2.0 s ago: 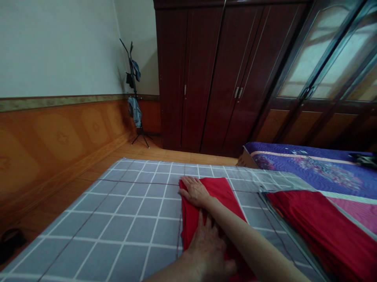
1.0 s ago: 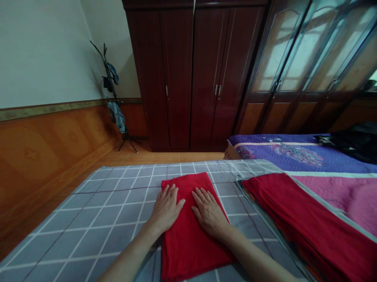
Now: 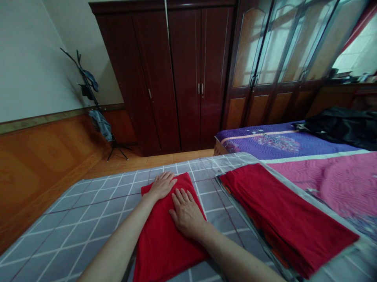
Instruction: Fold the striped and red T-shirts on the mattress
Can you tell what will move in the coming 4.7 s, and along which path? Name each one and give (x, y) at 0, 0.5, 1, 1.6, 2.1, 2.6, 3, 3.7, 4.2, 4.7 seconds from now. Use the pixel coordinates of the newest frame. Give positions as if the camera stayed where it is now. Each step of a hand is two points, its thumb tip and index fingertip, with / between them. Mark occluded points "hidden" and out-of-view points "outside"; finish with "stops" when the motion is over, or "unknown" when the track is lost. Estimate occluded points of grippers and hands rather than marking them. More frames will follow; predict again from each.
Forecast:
red T-shirt: (168, 223) (168, 223) (168, 223) (172, 222) (176, 238) (183, 248) (195, 257) (291, 216) (275, 212) (274, 211)
left hand: (177, 181)/(176, 175) (166, 192)/(160, 180) (146, 228)/(140, 210) (151, 225)/(147, 211) (152, 242)/(149, 247) (164, 199)/(164, 190) (179, 210)/(179, 208) (255, 162)/(245, 157) (243, 172)/(242, 165) (295, 220)/(273, 189)
right hand: (169, 211)/(172, 195) (185, 192)/(190, 180) (186, 191)/(193, 181) (192, 206)/(197, 202) (213, 243)/(222, 252) (222, 270)/(218, 262) (249, 279)/outside outside (341, 228)/(334, 227) (293, 201)/(282, 188)

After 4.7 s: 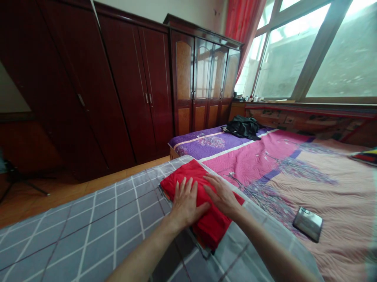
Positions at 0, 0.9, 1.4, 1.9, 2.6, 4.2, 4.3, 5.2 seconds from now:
right hand: (207, 187)/(203, 179) (186, 171)/(187, 166) (177, 173)/(181, 164) (197, 173)/(202, 166) (208, 220)/(210, 201) unknown

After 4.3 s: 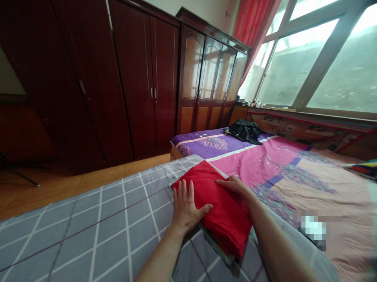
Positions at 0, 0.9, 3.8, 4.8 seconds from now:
red T-shirt: (217, 202) (217, 202) outside outside

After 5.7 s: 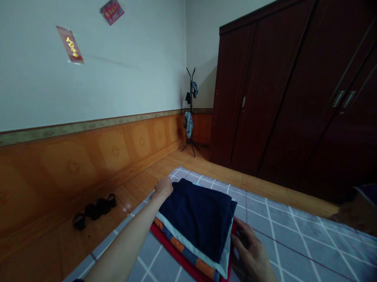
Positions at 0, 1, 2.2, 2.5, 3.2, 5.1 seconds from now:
navy blue T-shirt: (197, 215) (194, 210) (152, 234) (128, 249) (148, 255) hidden
pale blue-white T-shirt: (188, 244) (188, 244) (188, 244) (188, 244) (198, 219) hidden
right hand: (233, 233)/(231, 219) (236, 234)/(231, 218) (236, 235)/(232, 218) (236, 235)/(231, 218) (237, 235)/(231, 218) (229, 240)/(224, 243)

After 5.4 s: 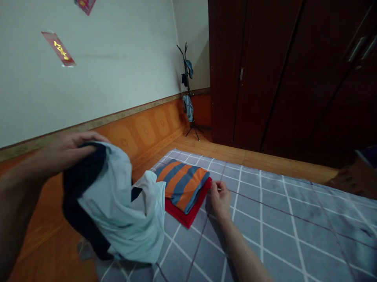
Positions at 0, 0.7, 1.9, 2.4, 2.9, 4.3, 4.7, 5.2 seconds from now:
red T-shirt: (183, 219) (183, 219) (183, 219) (183, 219) (183, 219) (183, 219) (183, 219) (188, 195)
red T-shirt: (183, 214) (183, 214) (183, 214) (182, 185) (191, 192) hidden (127, 174) (128, 181)
navy blue T-shirt: (80, 196) (135, 219) hidden hidden hidden hidden (71, 196) (110, 220)
pale blue-white T-shirt: (124, 208) (156, 221) hidden hidden hidden hidden (156, 203) (132, 191)
orange and blue striped T-shirt: (181, 183) (181, 183) hidden hidden hidden hidden (104, 242) (162, 233)
left hand: (101, 146)/(105, 145) (163, 170)/(165, 170) unknown
right hand: (214, 180)/(210, 184) (203, 187)/(202, 186) (199, 193)/(196, 193) (208, 180)/(208, 182) (210, 183)/(211, 181) (200, 192)/(201, 183) (207, 186)/(204, 189) (207, 176)/(209, 175)

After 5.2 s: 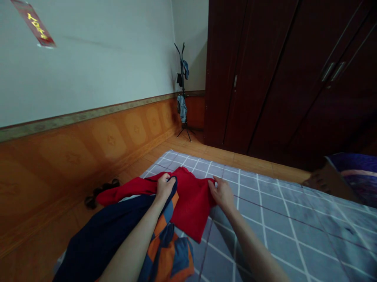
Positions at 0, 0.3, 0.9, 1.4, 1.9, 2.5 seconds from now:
red T-shirt: (193, 202) (190, 203) (184, 168) (206, 190) stops
red T-shirt: (130, 189) (127, 189) (123, 190) (128, 189) (131, 189) (141, 187)
navy blue T-shirt: (103, 235) (99, 233) (97, 238) (97, 239) (100, 237) (105, 231)
orange and blue striped T-shirt: (168, 247) (167, 243) (164, 250) (163, 254) (166, 255) (168, 252)
left hand: (174, 178)/(171, 182) (173, 177)/(169, 181) (160, 173)/(160, 177) (173, 176)/(169, 181) (178, 181)/(174, 185) (189, 198)/(194, 189)
right hand: (210, 181)/(211, 180) (190, 176)/(192, 177) (172, 189)/(173, 194) (191, 206)/(194, 205) (190, 201)/(193, 201) (198, 187)/(197, 191)

